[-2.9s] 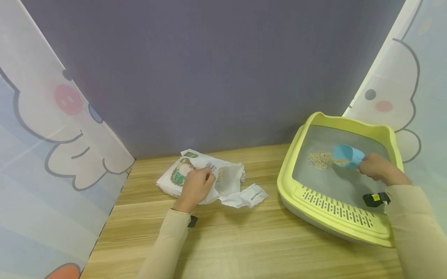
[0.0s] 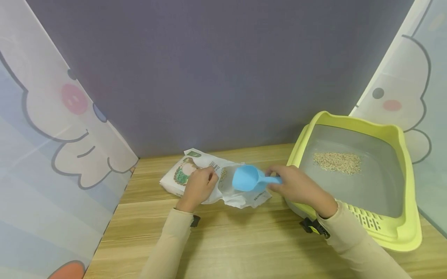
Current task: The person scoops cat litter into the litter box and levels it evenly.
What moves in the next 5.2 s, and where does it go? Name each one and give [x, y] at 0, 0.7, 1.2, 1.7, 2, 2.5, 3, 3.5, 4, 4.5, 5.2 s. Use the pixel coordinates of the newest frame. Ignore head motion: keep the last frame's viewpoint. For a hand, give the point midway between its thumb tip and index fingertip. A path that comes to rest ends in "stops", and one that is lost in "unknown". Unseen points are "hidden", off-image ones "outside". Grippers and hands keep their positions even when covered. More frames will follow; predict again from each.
blue plastic scoop: [251, 178] [242, 179] [238, 175] [235, 175] [233, 176] [232, 176] [228, 178] stops
right hand: [269, 185] [253, 180] [250, 177] [244, 171] [242, 172] [240, 175] [236, 177] [235, 178] stops

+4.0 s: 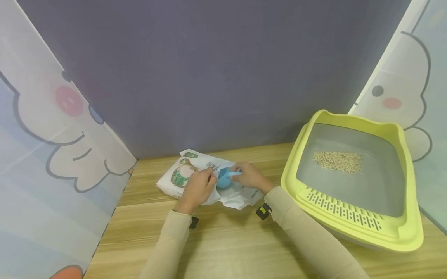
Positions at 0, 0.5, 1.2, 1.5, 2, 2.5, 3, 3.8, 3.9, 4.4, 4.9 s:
blue plastic scoop: [225, 178] [225, 178] [224, 178] [224, 179] [225, 179] [224, 180] [222, 181] [228, 181] [230, 180] [233, 179] [236, 178]
right hand: [231, 179] [230, 179] [231, 180] [232, 183] [234, 186] [233, 188] [229, 190] [242, 188] [243, 186] [249, 183] [255, 184]

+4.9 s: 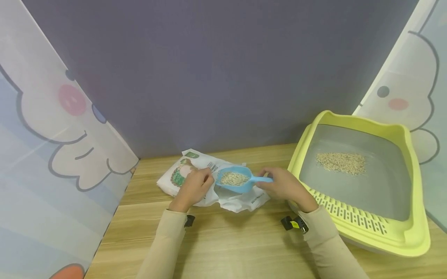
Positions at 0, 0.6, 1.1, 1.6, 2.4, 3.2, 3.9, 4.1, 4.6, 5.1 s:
blue plastic scoop: [238, 179] [250, 170] [258, 160] [267, 154] [285, 145] [317, 140] [335, 143] [339, 143] [345, 143] [346, 134]
right hand: [258, 185] [274, 177] [281, 170] [291, 164] [308, 161] [339, 158] [356, 161] [359, 162] [365, 162] [368, 150]

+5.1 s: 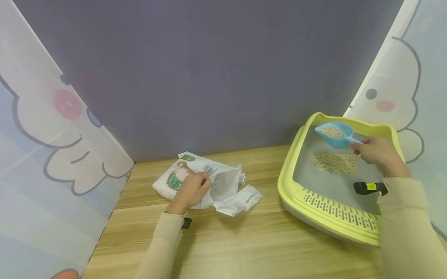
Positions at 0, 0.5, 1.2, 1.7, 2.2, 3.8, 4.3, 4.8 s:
blue plastic scoop: [337, 135] [337, 144] [336, 154] [335, 159] [334, 160] [335, 159] hidden hidden
right hand: [358, 149] [358, 158] [358, 166] [357, 168] [357, 170] [360, 169] unknown

